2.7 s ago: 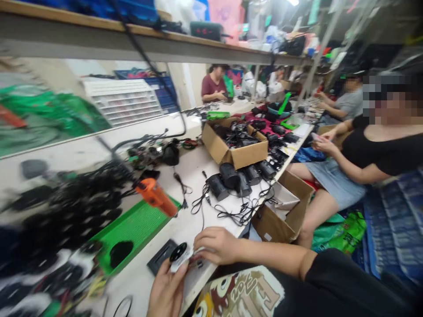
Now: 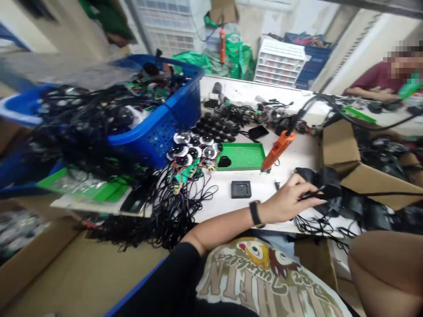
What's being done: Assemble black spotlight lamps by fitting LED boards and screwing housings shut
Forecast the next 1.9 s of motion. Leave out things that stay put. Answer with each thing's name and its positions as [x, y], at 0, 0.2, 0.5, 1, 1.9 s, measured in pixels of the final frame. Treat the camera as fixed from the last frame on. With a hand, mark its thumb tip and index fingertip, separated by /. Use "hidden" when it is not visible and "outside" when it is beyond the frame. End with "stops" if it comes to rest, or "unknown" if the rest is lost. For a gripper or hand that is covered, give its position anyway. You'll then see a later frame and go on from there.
LED board assembly with black power cord: hidden outside [339, 200] [360, 205] [315, 204]
left hand: [325, 206]/[323, 197] [289, 221]/[289, 223] [281, 228]/[280, 222] [284, 209]/[284, 204] [263, 195]/[259, 185]

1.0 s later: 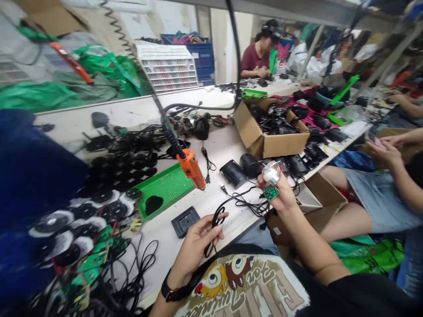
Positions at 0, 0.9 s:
LED board assembly with black power cord: [270, 179] [247, 197]
left hand: [222, 226]/[224, 216] [206, 219]/[200, 207]
right hand: [266, 174]/[270, 169] [243, 192]/[243, 190]

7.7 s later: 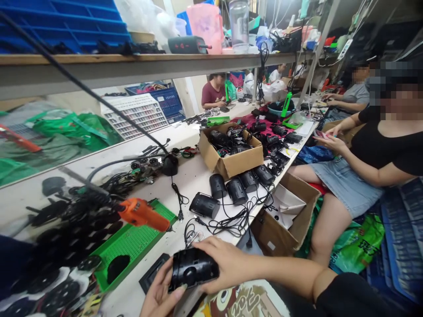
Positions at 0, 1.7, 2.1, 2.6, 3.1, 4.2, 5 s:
right hand: [202, 306]/[191, 244] [189, 201]/[189, 180] [218, 228]/[217, 206] [244, 219]/[245, 203] [239, 203]/[244, 187] [205, 185]/[206, 182] [205, 233]/[198, 225]

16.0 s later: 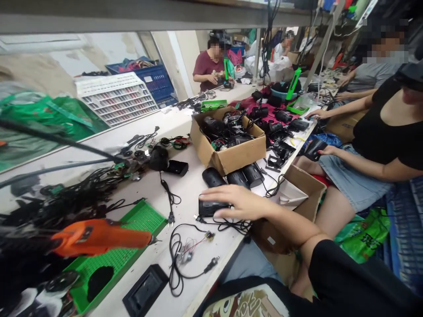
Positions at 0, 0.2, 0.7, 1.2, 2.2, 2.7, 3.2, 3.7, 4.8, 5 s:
LED board assembly with black power cord: [186, 255] [186, 255] [186, 255] [186, 255] [186, 255] [186, 255] [186, 255] [190, 253] [177, 300] [172, 305]
open black housing half-shell: hidden hidden hidden [256, 190] outside outside outside outside outside outside
right hand: [218, 206]/[205, 190] [277, 146]/[279, 144] [285, 147]/[289, 142] [255, 200]/[253, 197] [193, 241]/[184, 250] [188, 259]/[177, 262] [200, 282]/[190, 279] [198, 244]/[191, 250] [165, 307]/[179, 292] [159, 316]/[174, 299]

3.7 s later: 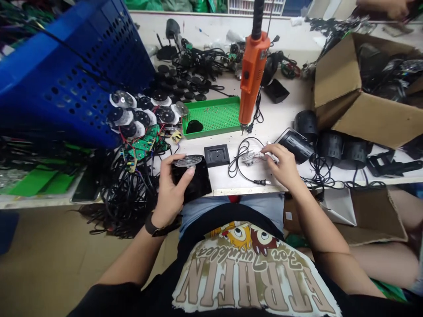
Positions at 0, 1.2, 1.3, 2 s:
LED board assembly with black power cord: [252, 158] [240, 173] [235, 173] [221, 184]
open black housing half-shell: [193, 176] [219, 184] [218, 184] [218, 188]
left hand: [195, 170]/[185, 159] [214, 171]/[213, 163] [212, 171]/[213, 164] [200, 165]/[217, 163]
right hand: [268, 157]/[261, 155] [243, 167]/[251, 169] [237, 168]/[245, 169] [213, 175]/[213, 179]

